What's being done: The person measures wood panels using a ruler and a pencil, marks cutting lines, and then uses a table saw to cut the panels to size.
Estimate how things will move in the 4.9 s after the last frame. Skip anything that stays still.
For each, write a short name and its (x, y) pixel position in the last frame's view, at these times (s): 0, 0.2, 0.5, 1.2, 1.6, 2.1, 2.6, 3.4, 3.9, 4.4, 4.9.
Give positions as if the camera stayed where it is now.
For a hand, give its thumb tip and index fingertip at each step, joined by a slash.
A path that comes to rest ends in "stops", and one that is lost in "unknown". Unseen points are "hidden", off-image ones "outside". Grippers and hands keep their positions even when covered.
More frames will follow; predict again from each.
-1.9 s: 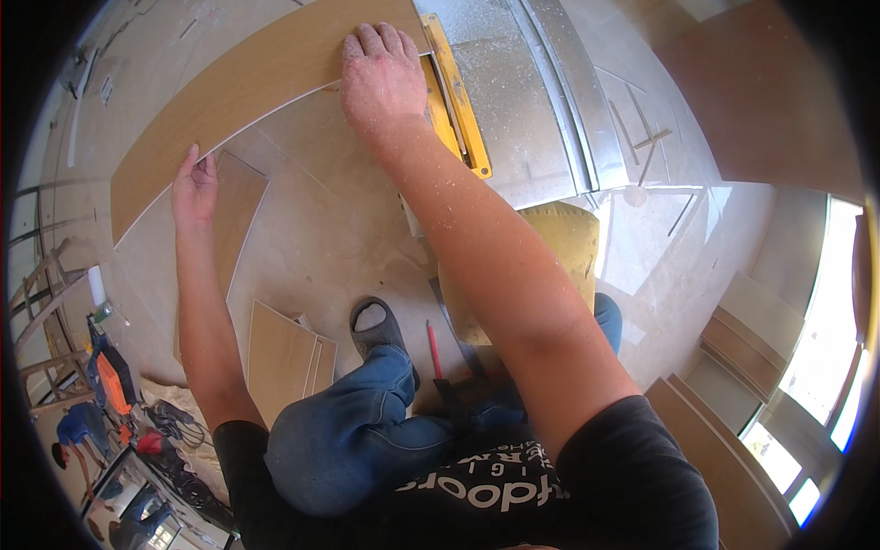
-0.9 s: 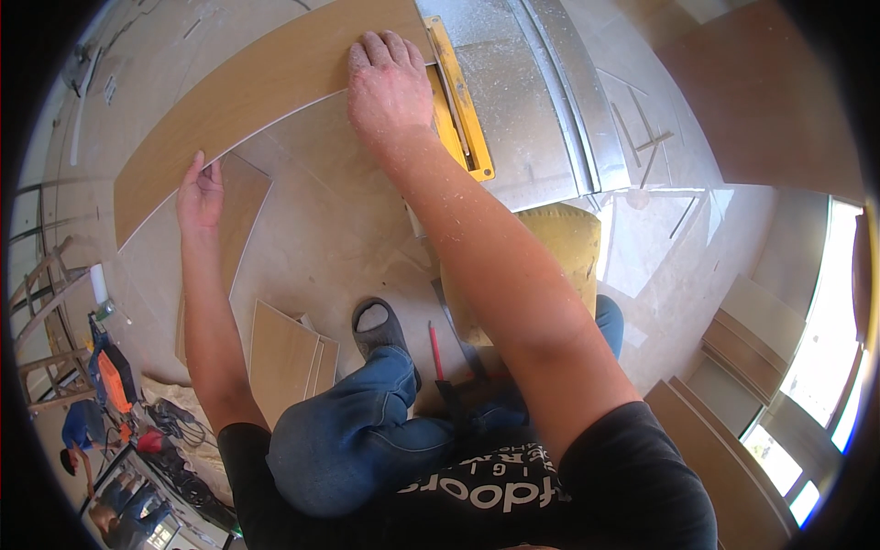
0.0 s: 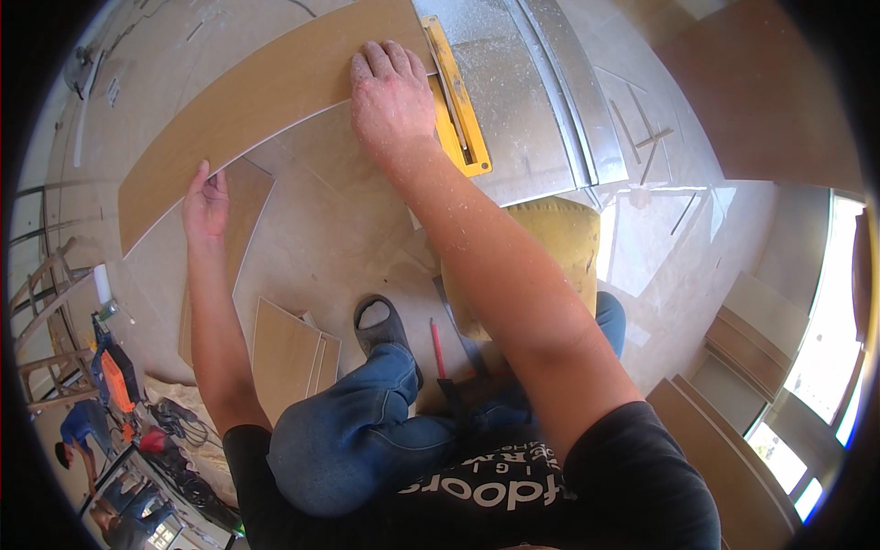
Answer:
light wood panel: (261, 100) (260, 103) (261, 106) (263, 112) (265, 118) (269, 124) (269, 128) (271, 139) (273, 145) (275, 151) (277, 157)
left hand: (203, 165)/(198, 155) (203, 167)/(198, 159) (204, 169)/(199, 160) (204, 177)/(201, 169) (205, 186)/(202, 177) (206, 194)/(202, 184) (208, 200)/(205, 189) (212, 210)/(205, 197) (215, 218)/(207, 204) (216, 224)/(208, 210) (216, 230)/(212, 216)
right hand: (361, 84)/(364, 54) (362, 87)/(364, 56) (363, 91)/(365, 60) (365, 101)/(368, 70) (371, 108)/(368, 76) (374, 118)/(370, 85) (376, 126)/(371, 92) (383, 141)/(378, 106) (385, 148)/(379, 114) (386, 156)/(381, 121) (386, 164)/(385, 127)

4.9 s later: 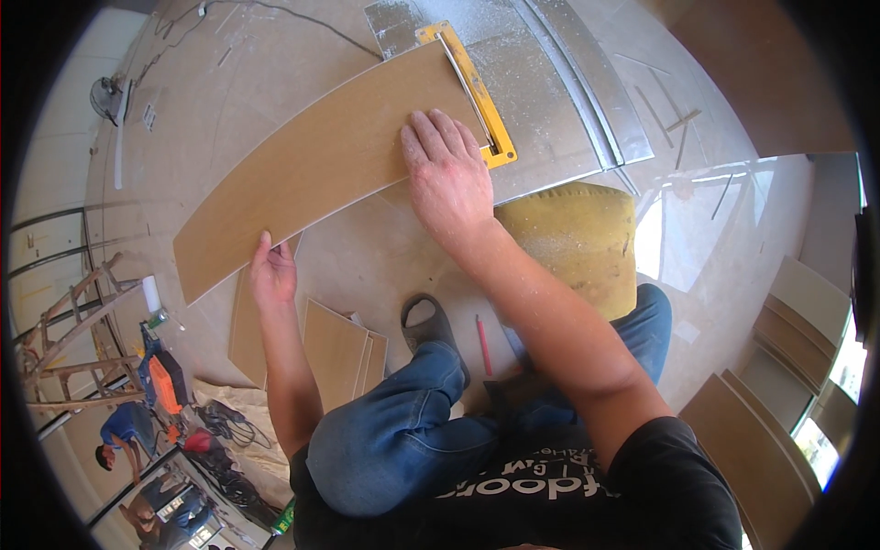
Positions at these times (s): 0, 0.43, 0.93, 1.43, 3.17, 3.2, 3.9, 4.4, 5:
light wood panel: (316, 164) (318, 168) (319, 171) (322, 172) (325, 178) (324, 178) (274, 268) stops
light wood panel: (334, 353) (334, 353) (334, 353) (334, 353) (334, 353) (334, 353) (334, 353) (334, 353) (329, 389)
left hand: (263, 235)/(258, 223) (265, 239)/(260, 227) (268, 243)/(261, 230) (268, 246)/(262, 232) (269, 252)/(264, 239) (269, 251)/(264, 239) (253, 332)/(246, 325) (265, 295)/(264, 295) (346, 331)/(315, 331)
right hand: (417, 162)/(413, 127) (420, 169)/(416, 134) (424, 174)/(417, 138) (424, 178)/(419, 140) (427, 187)/(420, 148) (427, 187)/(420, 148) (464, 301)/(446, 276) (440, 286)/(421, 261) (384, 329)/(384, 314)

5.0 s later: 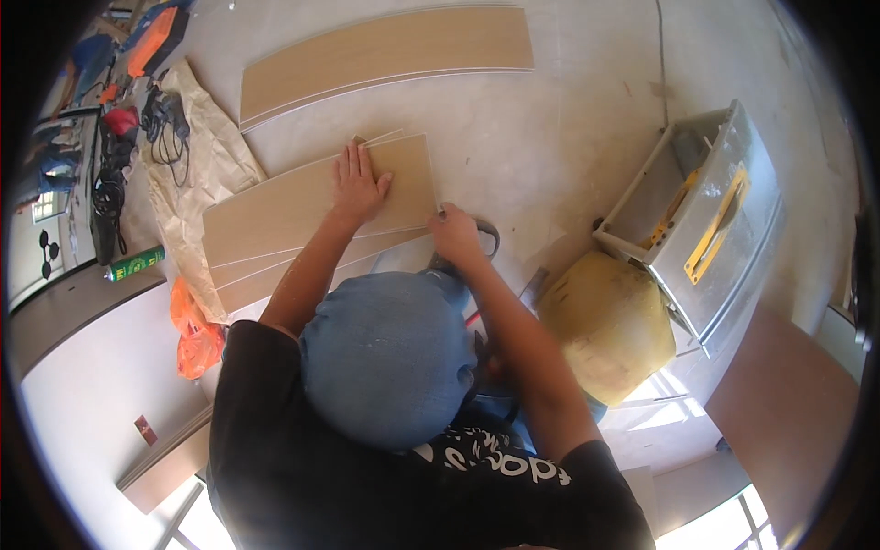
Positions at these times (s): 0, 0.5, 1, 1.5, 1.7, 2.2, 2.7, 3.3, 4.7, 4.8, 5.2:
light wood panel: (314, 203) (335, 213) (347, 143) (456, 43) (473, 37) (506, 45) (528, 24) (634, 26) (634, 33) stops
left hand: (388, 176)/(360, 144) (303, 231)/(289, 223) (264, 189)/(277, 173) (315, 52)/(333, 37) (340, 41)/(358, 30) (387, 41)/(402, 33) (414, 6)/(424, 5) outside outside stops
right hand: (432, 216)/(441, 204) (441, 235)/(440, 237) (641, 276)/(643, 276) (716, 308)/(712, 309) (719, 327)/(714, 326) (693, 247)/(693, 252) (687, 288)/(705, 276) (698, 126)/(713, 116) (692, 125)/(714, 123) (695, 127)/(715, 124) (699, 131)/(715, 125)

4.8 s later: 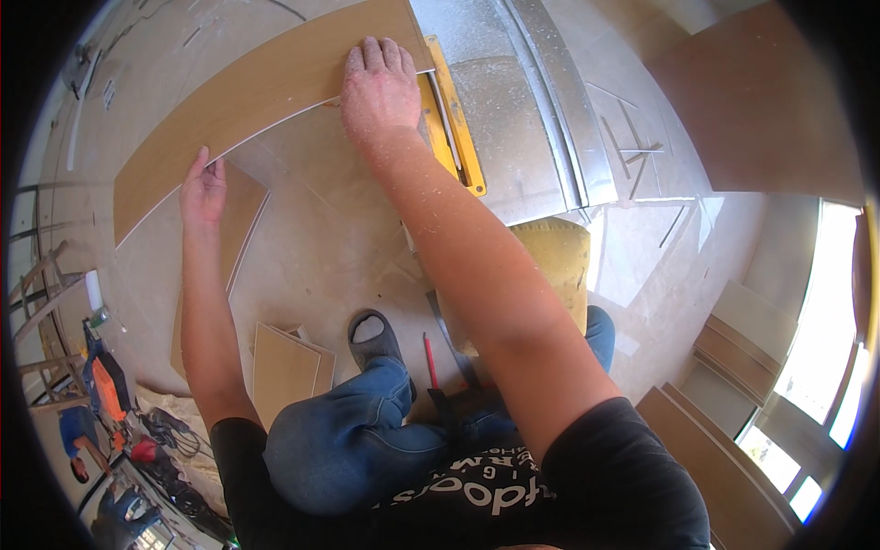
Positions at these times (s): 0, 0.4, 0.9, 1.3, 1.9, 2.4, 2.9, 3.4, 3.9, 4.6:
light wood panel: (254, 94) (254, 94) (253, 94) (254, 95) (254, 99) (254, 103) (258, 109) (260, 115) (263, 117) (265, 124)
left hand: (202, 151)/(198, 145) (203, 152)/(199, 145) (202, 153)/(197, 144) (202, 152)/(199, 146) (202, 156)/(197, 150) (202, 159)/(198, 151) (203, 163)/(199, 155) (203, 171)/(199, 162) (205, 176)/(201, 167) (207, 190)/(205, 180)
right hand: (352, 79)/(360, 49) (356, 76)/(360, 50) (358, 78)/(360, 52) (356, 79)/(360, 52) (356, 84)/(361, 52) (358, 88)/(363, 58) (359, 93)/(365, 60) (360, 100)/(366, 68) (365, 106)/(370, 75) (366, 119)/(370, 85)

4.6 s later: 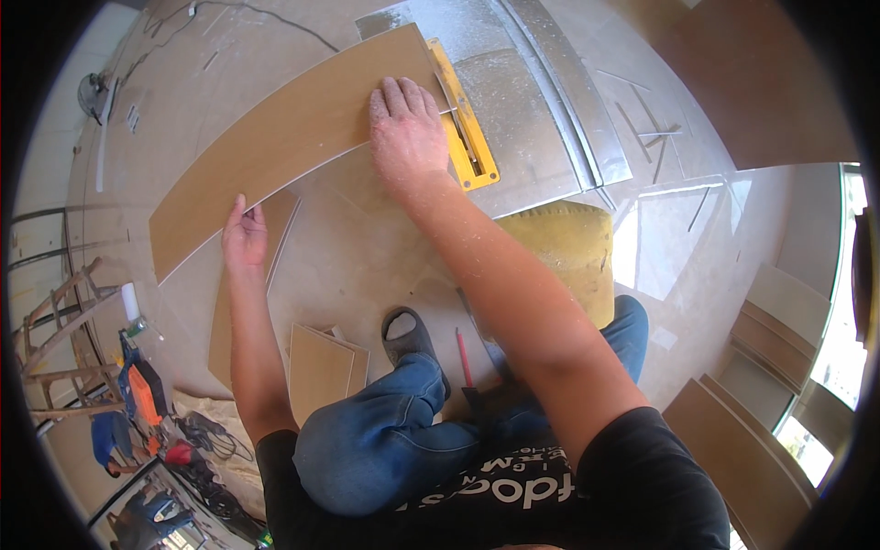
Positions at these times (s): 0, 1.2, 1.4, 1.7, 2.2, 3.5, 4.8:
light wood panel: (289, 133) (290, 149) (293, 153) (294, 154) (300, 167) (302, 183) hidden
left hand: (238, 198)/(235, 190) (242, 213)/(237, 203) (244, 218)/(238, 206) (243, 222)/(237, 211) (248, 231)/(245, 219) (253, 247)/(246, 233) unknown
right hand: (381, 121)/(382, 90) (390, 139)/(387, 106) (392, 143)/(389, 110) unknown

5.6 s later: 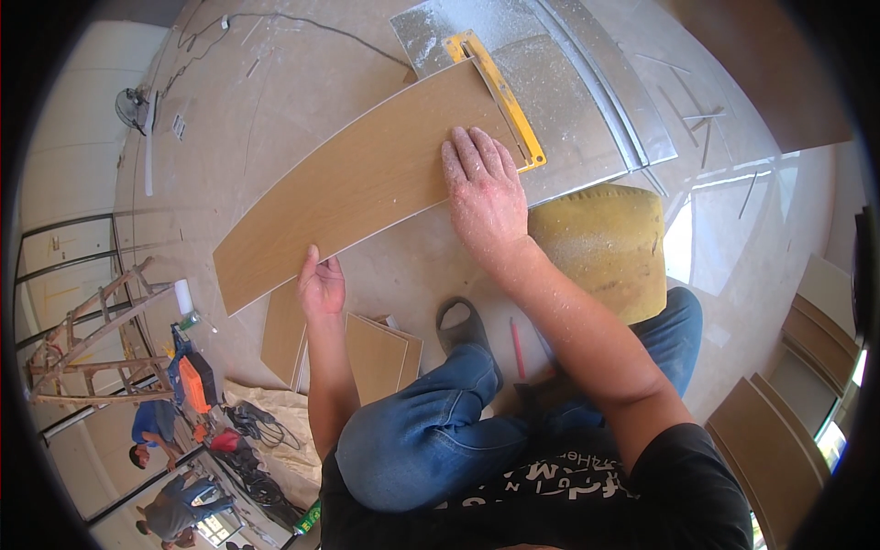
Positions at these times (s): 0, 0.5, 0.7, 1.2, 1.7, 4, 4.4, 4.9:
light wood panel: (357, 181) (358, 182) (358, 181) (358, 183) (366, 225) (273, 304) stops
light wood panel: (377, 355) (377, 355) (377, 355) (377, 355) (377, 355) (358, 365) (319, 232) (307, 117)
left hand: (312, 247)/(304, 234) (310, 248)/(304, 235) (310, 248)/(305, 235) (310, 250)/(305, 237) (312, 294)/(309, 277) (376, 421)/(382, 410) (269, 315)/(272, 303) (280, 168)/(280, 165)

